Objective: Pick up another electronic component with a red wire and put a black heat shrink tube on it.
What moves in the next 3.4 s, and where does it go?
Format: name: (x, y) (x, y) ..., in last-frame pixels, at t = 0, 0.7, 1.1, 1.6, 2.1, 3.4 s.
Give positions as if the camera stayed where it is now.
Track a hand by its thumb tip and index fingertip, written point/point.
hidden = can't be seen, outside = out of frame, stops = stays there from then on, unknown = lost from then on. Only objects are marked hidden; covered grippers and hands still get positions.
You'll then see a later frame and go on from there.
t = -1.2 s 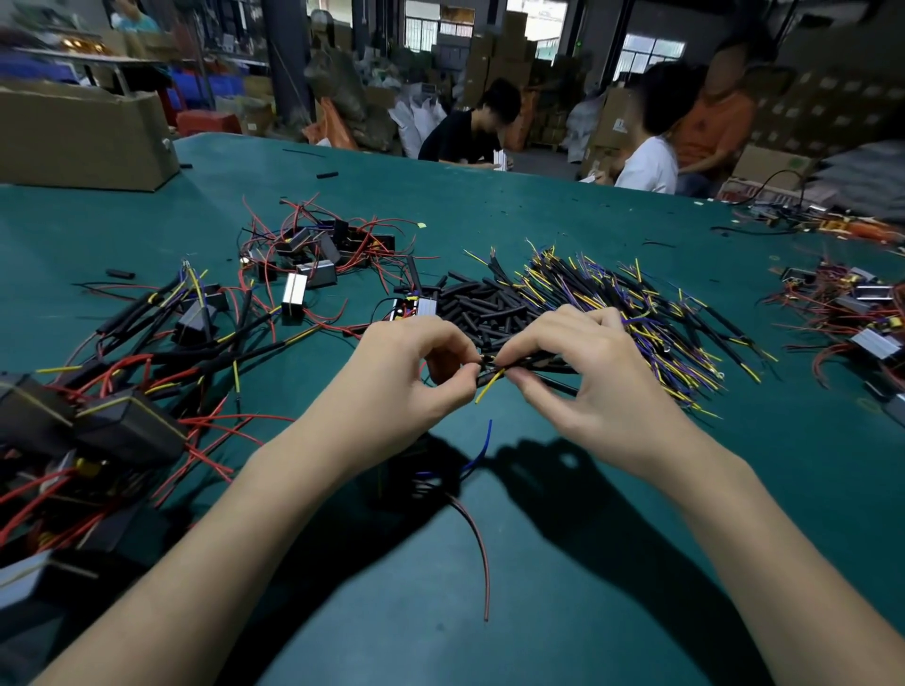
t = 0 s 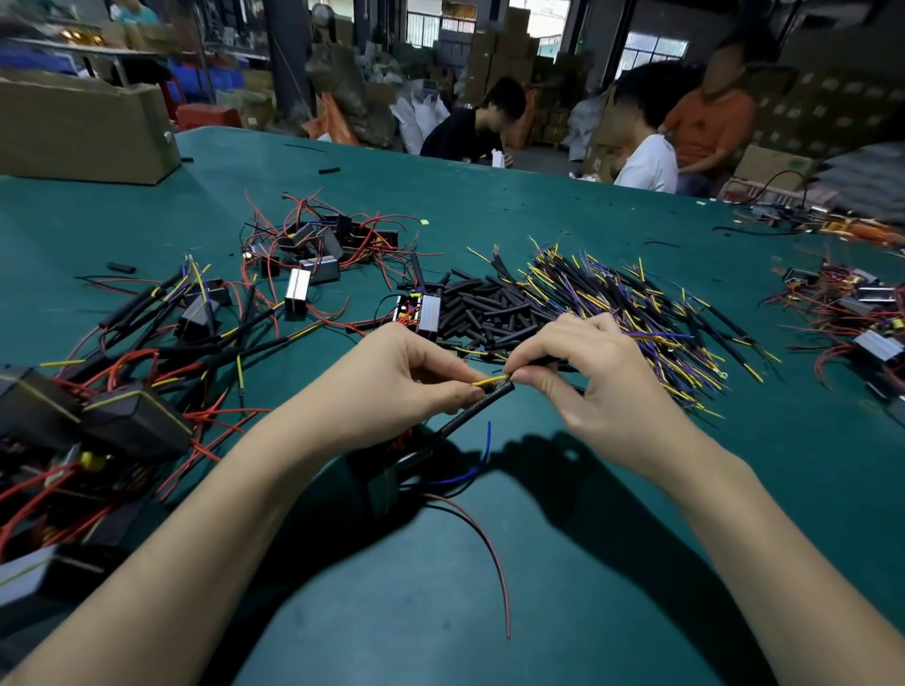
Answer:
black electronic component with red, blue and sleeved yellow wires: (403, 467) (404, 470) (406, 469) (399, 469) (398, 466) (436, 306)
left hand: (483, 389)/(498, 387) (501, 378)/(505, 386) (497, 368)/(499, 379) (482, 380)/(488, 379) (474, 354)/(480, 376) (566, 449)/(555, 449)
right hand: (511, 370)/(507, 373) (512, 370)/(509, 371) (519, 369)/(506, 364) (519, 374)/(514, 372) (516, 374)/(499, 365) (553, 255)/(542, 250)

